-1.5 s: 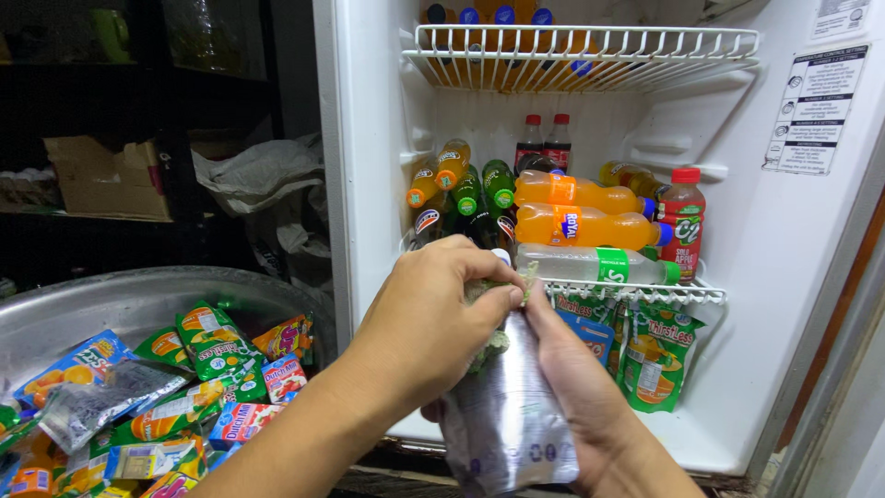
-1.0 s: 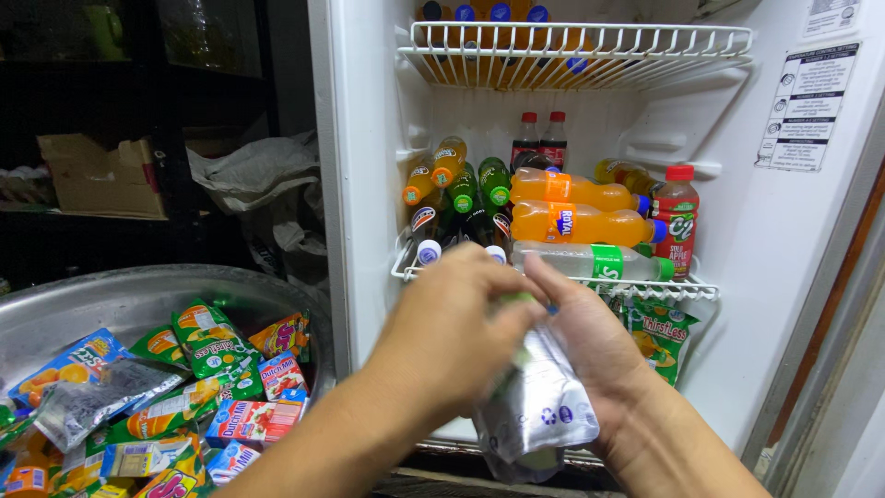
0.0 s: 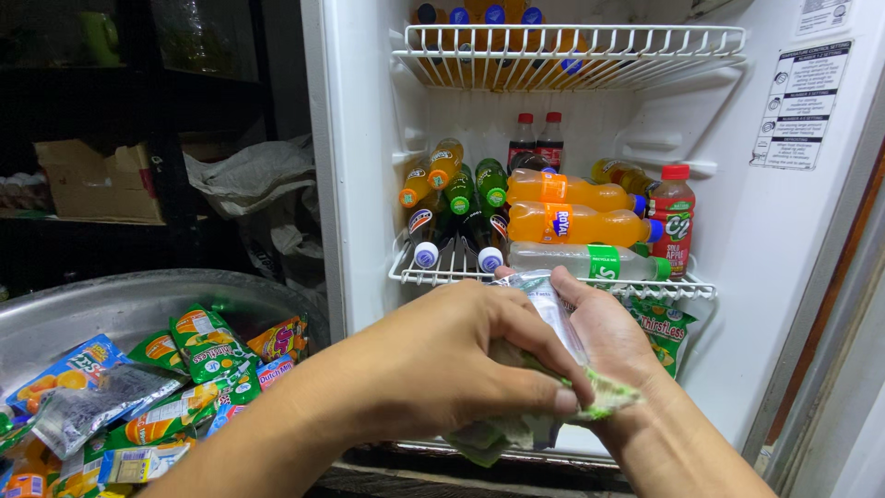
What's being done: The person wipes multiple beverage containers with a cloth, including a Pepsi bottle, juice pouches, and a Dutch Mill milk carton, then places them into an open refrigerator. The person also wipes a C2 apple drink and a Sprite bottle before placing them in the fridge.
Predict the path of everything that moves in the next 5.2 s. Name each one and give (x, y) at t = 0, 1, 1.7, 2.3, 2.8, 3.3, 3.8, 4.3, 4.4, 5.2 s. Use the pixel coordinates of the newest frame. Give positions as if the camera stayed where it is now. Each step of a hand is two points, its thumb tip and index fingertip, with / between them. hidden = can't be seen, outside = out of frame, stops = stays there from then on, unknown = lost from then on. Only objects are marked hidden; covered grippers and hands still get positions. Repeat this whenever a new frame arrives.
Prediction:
green and white cloth: (532, 412) (480, 364) (450, 344) (458, 373) (520, 294) (512, 287) (479, 343) (459, 355) (488, 379) (537, 283)
blue Zest-O orange juice pouch: (542, 332) (540, 364) (544, 317) (559, 326) (575, 314) (567, 285) (569, 290) (497, 261) (541, 276) (539, 340)
left hand: (546, 378)/(562, 365) (504, 313)/(514, 303) (490, 304)/(504, 299) (535, 345)/(542, 341) (534, 338)/(536, 311) (524, 323)/(530, 287) (506, 315)/(476, 306) (467, 264)/(489, 276) (478, 283)/(497, 292) (522, 298)/(531, 276)
right hand: (553, 266)/(503, 273) (549, 265)/(485, 255) (581, 245)/(510, 238) (595, 290)/(547, 278) (586, 296)/(561, 279) (594, 275)/(567, 260) (595, 228)/(577, 227) (556, 243)/(495, 232) (565, 246)/(492, 233) (540, 269)/(479, 298)

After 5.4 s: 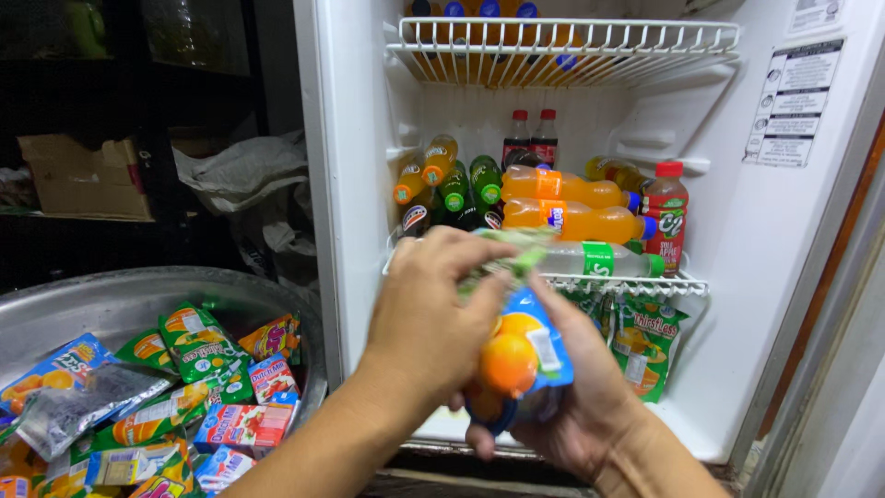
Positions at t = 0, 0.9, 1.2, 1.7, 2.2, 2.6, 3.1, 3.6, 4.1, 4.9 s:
green and white cloth: (512, 256) (550, 289) (433, 252) (459, 235) (457, 261) (495, 274) (546, 306) (502, 300) (551, 311) (551, 304)
blue Zest-O orange juice pouch: (519, 349) (536, 340) (507, 333) (525, 315) (529, 325) (557, 305) (582, 304) (561, 309) (588, 305) (556, 328)
left hand: (506, 283)/(508, 259) (553, 327)/(556, 303) (464, 243)/(453, 224) (465, 259)/(467, 244) (473, 279)/(468, 265) (517, 295)/(505, 269) (564, 320)/(558, 295) (533, 317)/(517, 301) (536, 359)/(545, 315) (553, 302)/(564, 278)
right hand: (534, 269)/(466, 317) (563, 251)/(489, 287) (537, 261)/(455, 306) (531, 251)/(457, 279) (544, 252)/(477, 275) (580, 241)/(511, 254) (590, 256)/(539, 261) (590, 277)/(542, 277) (593, 272)/(563, 267) (579, 235)/(502, 261)

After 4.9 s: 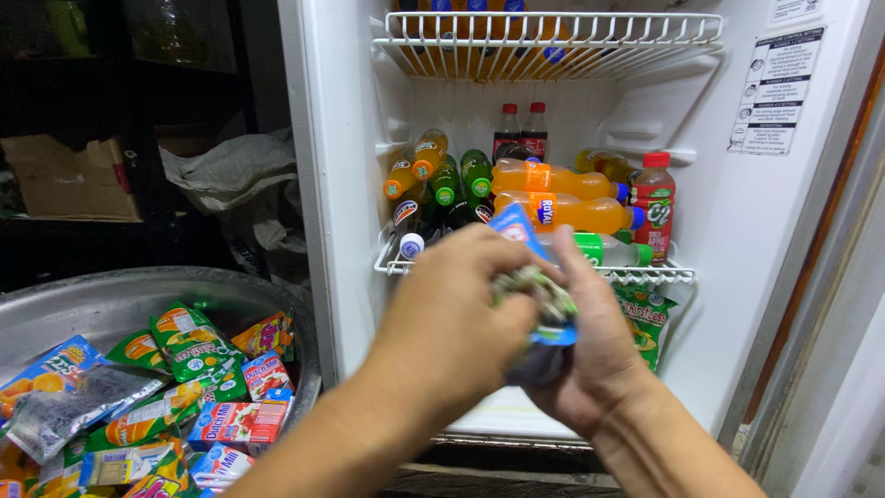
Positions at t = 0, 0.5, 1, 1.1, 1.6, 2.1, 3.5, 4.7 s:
green and white cloth: (532, 293) (522, 286) (445, 242) (398, 242) (444, 224) (438, 259) (525, 298) (480, 264)
blue Zest-O orange juice pouch: (539, 318) (526, 355) (496, 326) (490, 314) (486, 346) (499, 343) (547, 356) (549, 338)
left hand: (534, 291)/(545, 268) (497, 309)/(498, 292) (472, 235)/(447, 238) (432, 203)/(409, 225) (465, 260)/(458, 217) (445, 270)/(443, 241) (538, 303)/(538, 277) (490, 270)/(508, 251)
right hand: (561, 225)/(485, 252) (533, 239)/(467, 272) (517, 225)/(443, 268) (511, 224)/(433, 266) (489, 252)/(429, 273) (508, 269)/(458, 313) (548, 268)/(493, 303) (559, 279)/(498, 300)

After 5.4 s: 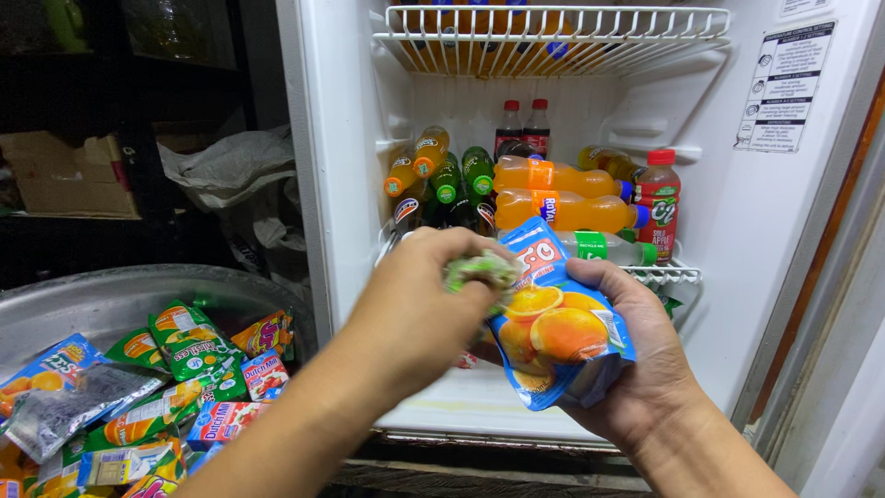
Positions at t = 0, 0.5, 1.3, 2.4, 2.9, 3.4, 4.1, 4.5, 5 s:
green and white cloth: (480, 274) (558, 309) (437, 289) (328, 353) (209, 403) (220, 422) (318, 342) (434, 319) (457, 308)
blue Zest-O orange juice pouch: (553, 318) (597, 327) (507, 364) (495, 327) (490, 312) stops
strawberry Dutch Mill carton: (225, 422) (225, 422) (225, 422) hidden hidden hidden (375, 313) (476, 354) (498, 348)
left hand: (511, 278)/(531, 261) (543, 333)/(575, 312) (445, 288)/(443, 269) (319, 319)/(331, 326) (212, 368)/(198, 388) (216, 396)/(186, 391) (352, 291)/(350, 317) (408, 253)/(402, 276) (471, 299)/(460, 287)
right hand: (578, 269)/(537, 281) (597, 259)/(552, 258) (522, 305)/(488, 320) (524, 321)/(539, 321) (480, 363)/(491, 375) (402, 361)/(390, 371) (455, 313)/(393, 320) (507, 314)/(455, 303) (524, 314)/(496, 305)

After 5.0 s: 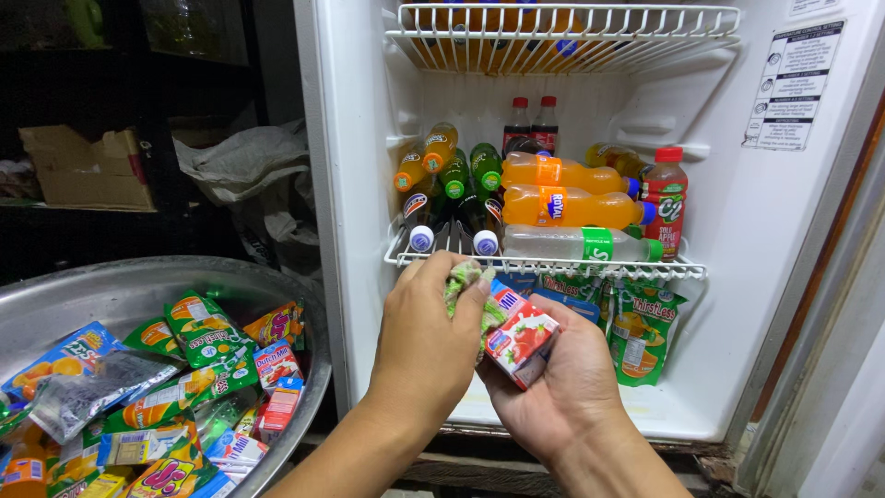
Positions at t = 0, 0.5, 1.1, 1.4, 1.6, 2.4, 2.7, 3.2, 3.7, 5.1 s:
green and white cloth: (473, 295) (428, 288) (419, 201) (524, 271) (490, 267) (448, 250) (520, 292) (451, 255) (509, 277) (533, 275)
strawberry Dutch Mill carton: (514, 332) (499, 338) (490, 346) (537, 318) (518, 327) (528, 289) (554, 315) (497, 314) (558, 291) (564, 301)
left hand: (487, 287)/(476, 275) (441, 247)/(419, 269) (466, 195)/(409, 164) (497, 304)/(513, 260) (472, 281)/(484, 254) (465, 246)/(437, 240) (525, 270)/(498, 242) (478, 262)/(467, 248) (494, 272)/(459, 250) (530, 255)/(510, 235)
right hand: (537, 303)/(510, 294) (530, 293)/(482, 301) (491, 294)/(464, 295) (527, 264)/(503, 265) (514, 271)/(501, 272) (547, 261)/(514, 260) (551, 249)/(508, 260) (500, 244)/(461, 259) (557, 279)/(527, 269) (541, 243)/(504, 234)

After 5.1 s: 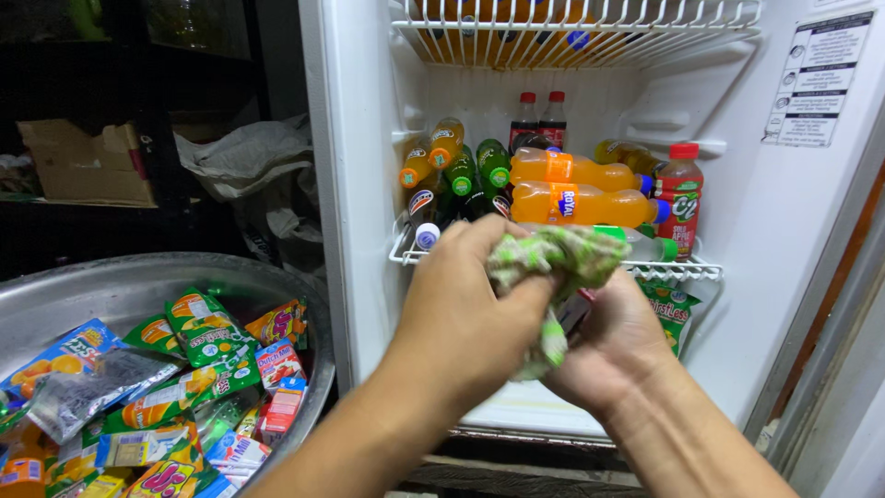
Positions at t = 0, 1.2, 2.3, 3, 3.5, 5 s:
green and white cloth: (550, 277) (450, 263) (316, 318) (285, 406) (261, 424) (508, 333)
strawberry Dutch Mill carton: (581, 304) (478, 333) (473, 332) (462, 314) (453, 327) hidden
strawberry Dutch Mill carton: (283, 407) (283, 407) (283, 407) (289, 382) (291, 373) (511, 368)
left hand: (548, 255)/(526, 233) (458, 269)/(459, 274) (322, 284)/(335, 300) (301, 370)/(270, 381) (292, 390)/(268, 391) (490, 339)/(495, 309)
right hand: (556, 242)/(517, 232) (471, 316)/(482, 252) (456, 329)/(494, 326) (433, 329)/(490, 313) (451, 338)/(467, 358) (490, 287)/(457, 296)

